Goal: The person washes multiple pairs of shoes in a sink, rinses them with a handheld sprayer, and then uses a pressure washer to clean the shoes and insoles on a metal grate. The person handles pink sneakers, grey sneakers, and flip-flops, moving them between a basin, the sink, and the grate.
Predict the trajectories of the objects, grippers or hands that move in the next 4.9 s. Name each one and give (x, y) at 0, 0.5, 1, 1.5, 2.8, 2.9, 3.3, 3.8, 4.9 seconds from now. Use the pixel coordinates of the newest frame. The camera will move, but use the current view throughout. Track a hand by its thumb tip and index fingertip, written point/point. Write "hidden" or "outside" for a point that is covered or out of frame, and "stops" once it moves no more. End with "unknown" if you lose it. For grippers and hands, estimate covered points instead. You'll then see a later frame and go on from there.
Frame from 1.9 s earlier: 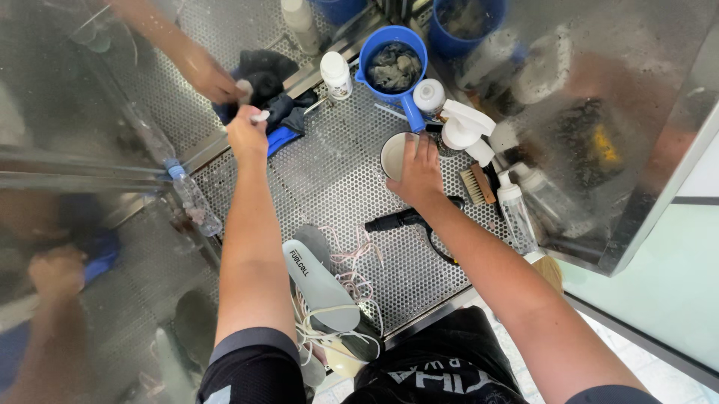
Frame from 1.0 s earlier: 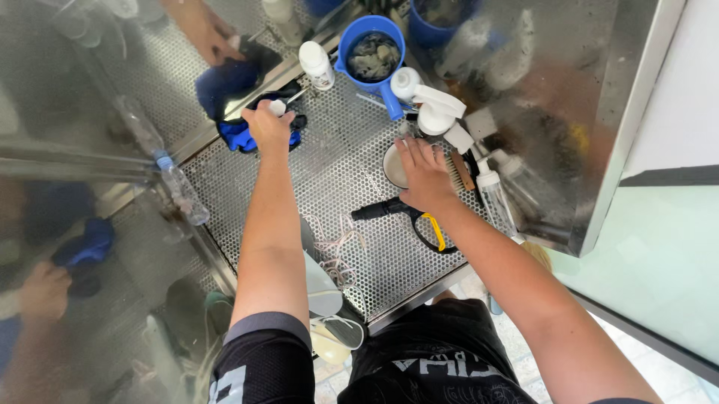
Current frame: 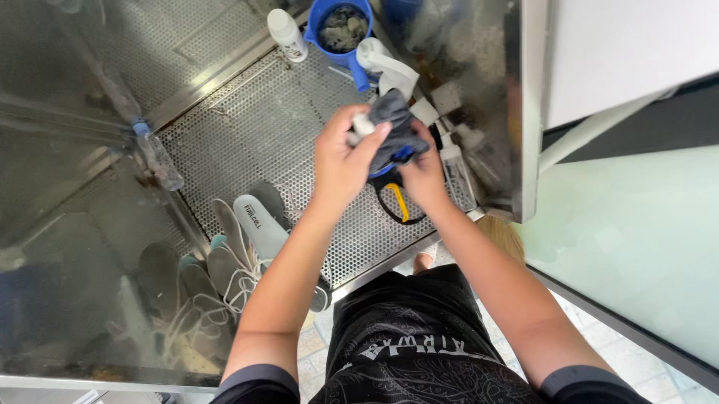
cream enamel cup: (392, 117) (431, 123) (422, 126) (422, 138) stops
black and blue cloth: (393, 132) (470, 123) stops
small white-handled brush: (362, 123) (459, 127) stops
black pressure washer gun with yellow trigger: (388, 185) (388, 185) (470, 212) (430, 228) (398, 235) (410, 219) (417, 217) (387, 230) (315, 225)
light grey FuelCell insole: (262, 228) (262, 228) (262, 228) (294, 232) (339, 152) (338, 141) (348, 130) (332, 159) (322, 161)
left hand: (384, 128)/(369, 114) (435, 145)/(422, 126) (416, 145)/(406, 149) (327, 233)/(298, 219) (375, 193)/(357, 180) (358, 211)/(350, 201) (329, 174)/(323, 152) (367, 199)/(359, 182) (358, 212)/(362, 184)
right hand: (391, 155)/(411, 120) (471, 193)/(484, 170) (482, 225)/(477, 205) (459, 210)/(457, 204) (463, 211)/(445, 200) (462, 204)/(444, 196) (464, 205)/(444, 201) (436, 212)/(438, 217) (357, 203)/(371, 209)

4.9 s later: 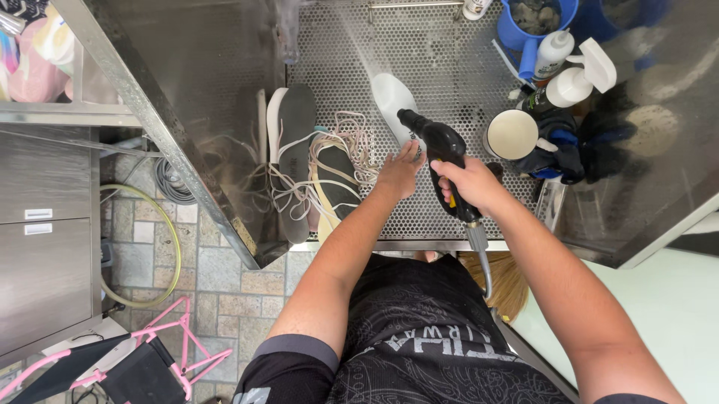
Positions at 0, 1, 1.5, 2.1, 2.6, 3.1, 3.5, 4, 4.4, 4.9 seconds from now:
black pressure washer gun with yellow trigger: (445, 149) (490, 202) (454, 178) (452, 180) (475, 193) (490, 188) (479, 194) (470, 195) (466, 182) (476, 187)
light grey FuelCell insole: (397, 112) (400, 131) (401, 142) (400, 138) (404, 129) (421, 131) (390, 110) (405, 100) (404, 98) (400, 135)
left hand: (406, 178)/(424, 154) (405, 150)/(386, 108) (412, 164)/(393, 125) (413, 159)/(396, 130) (399, 143)/(394, 101) (398, 133)/(384, 118) (395, 140)/(385, 132) (415, 153)/(420, 130) (414, 161)/(421, 131) (410, 201)/(412, 171)
right hand: (434, 164)/(440, 177) (482, 229)/(481, 232) (444, 202)/(450, 213) (440, 201)/(447, 214) (461, 216)/(466, 225) (478, 214)/(476, 213) (466, 214)/(472, 228) (455, 215)/(466, 226) (452, 203)/(463, 212) (460, 211)/(461, 213)

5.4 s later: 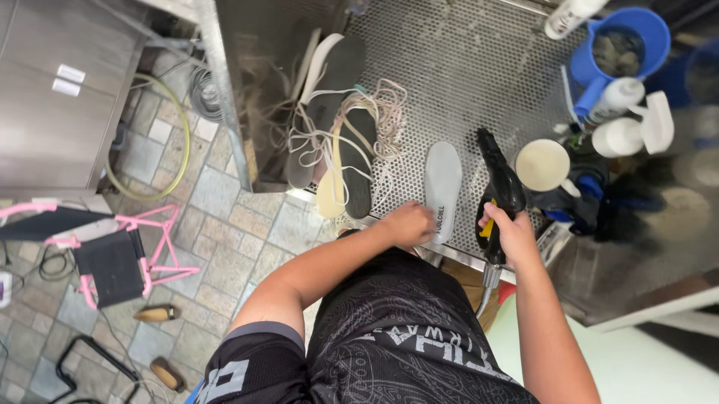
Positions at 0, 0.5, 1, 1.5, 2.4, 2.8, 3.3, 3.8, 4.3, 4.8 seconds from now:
black pressure washer gun with yellow trigger: (503, 186) (476, 202) (472, 216) (486, 214) (521, 186) (516, 177) (499, 145) (493, 142) (501, 124) (490, 104)
light grey FuelCell insole: (442, 191) (439, 196) (439, 196) (439, 196) (509, 202) (505, 178) stops
grey-green insole with white underside: (319, 63) (319, 60) (340, 79) (365, 28) (459, 82) (452, 80) (454, 84) (454, 81) (454, 87) (450, 88)
dark charcoal insole: (339, 76) (339, 76) (388, 110) (393, 95) stops
left hand: (426, 235)/(426, 231) (324, 106)/(314, 88) (357, 102)/(353, 89) (343, 69)/(344, 45) (484, 199)/(490, 169) (448, 164)/(453, 123) (446, 168)/(454, 126) (439, 164)/(456, 127) (438, 169)/(456, 130) (434, 164)/(454, 130)
right hand: (489, 207)/(487, 210) (459, 222)/(459, 222) (449, 240)/(456, 217) (467, 238)/(467, 221) (501, 207)/(500, 207) (494, 194)/(495, 209) (479, 160)/(481, 175) (473, 152)/(476, 168) (483, 136)/(484, 150) (473, 119)/(472, 132)

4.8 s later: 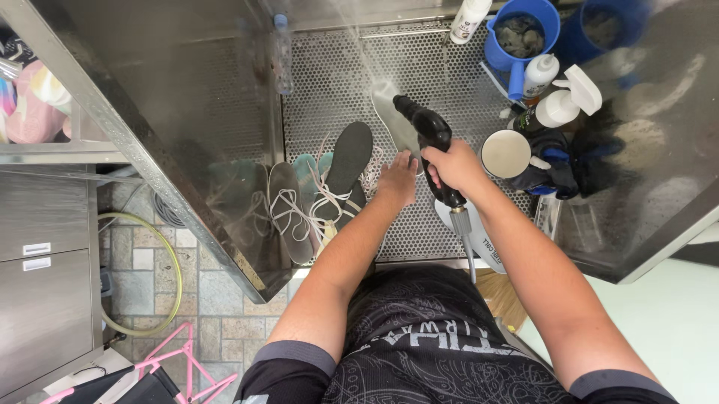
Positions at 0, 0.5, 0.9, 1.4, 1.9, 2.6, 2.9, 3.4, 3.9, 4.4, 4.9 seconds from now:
black pressure washer gun with yellow trigger: (435, 135) (437, 131) (442, 133) (437, 133) (440, 147) (496, 223) (495, 226) (482, 213) (470, 198) (458, 189) (455, 189)
grey-green insole with white underside: (395, 123) (398, 126) (398, 124) (397, 124) (396, 124) (392, 121) (407, 90) (396, 133) (383, 113) stops
left hand: (407, 193)/(414, 157) (407, 195)/(414, 158) (405, 192)/(414, 157) (403, 193)/(415, 158) (402, 191)/(412, 157) (411, 147)/(425, 137) (409, 78)/(394, 75) (420, 201)/(423, 169) (392, 188)/(396, 154) (389, 189)/(396, 154) (386, 193)/(397, 159)
right hand: (425, 152)/(429, 163) (428, 149)/(432, 161) (434, 152)/(438, 163) (428, 153)/(433, 163) (431, 165)/(436, 175) (486, 255)/(486, 248) (484, 263)/(484, 250) (471, 233)/(480, 247) (459, 219)/(469, 234) (447, 208)/(457, 222) (445, 211)/(456, 228)

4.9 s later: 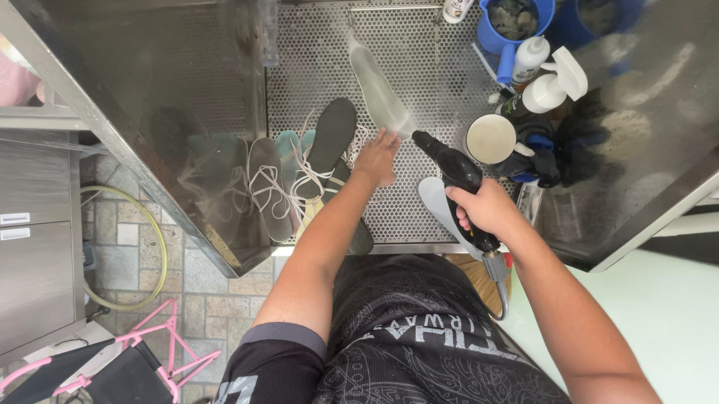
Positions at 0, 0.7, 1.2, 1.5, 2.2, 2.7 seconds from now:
black pressure washer gun with yellow trigger: (458, 168) (442, 142) (431, 124) (430, 132) (455, 158) (479, 174)
grey-green insole with white underside: (380, 92) (377, 94) (377, 96) (375, 95) (376, 93) (393, 108)
left hand: (386, 174)/(397, 138) (389, 178)/(396, 139) (383, 174)/(397, 139) (384, 175)/(398, 139) (382, 175)/(395, 135) (405, 177)/(413, 147)
right hand: (448, 191)/(459, 208) (431, 162)/(443, 179) (421, 145)/(429, 159) (422, 152)/(432, 167) (446, 177)/(453, 187) (467, 204)/(465, 201)

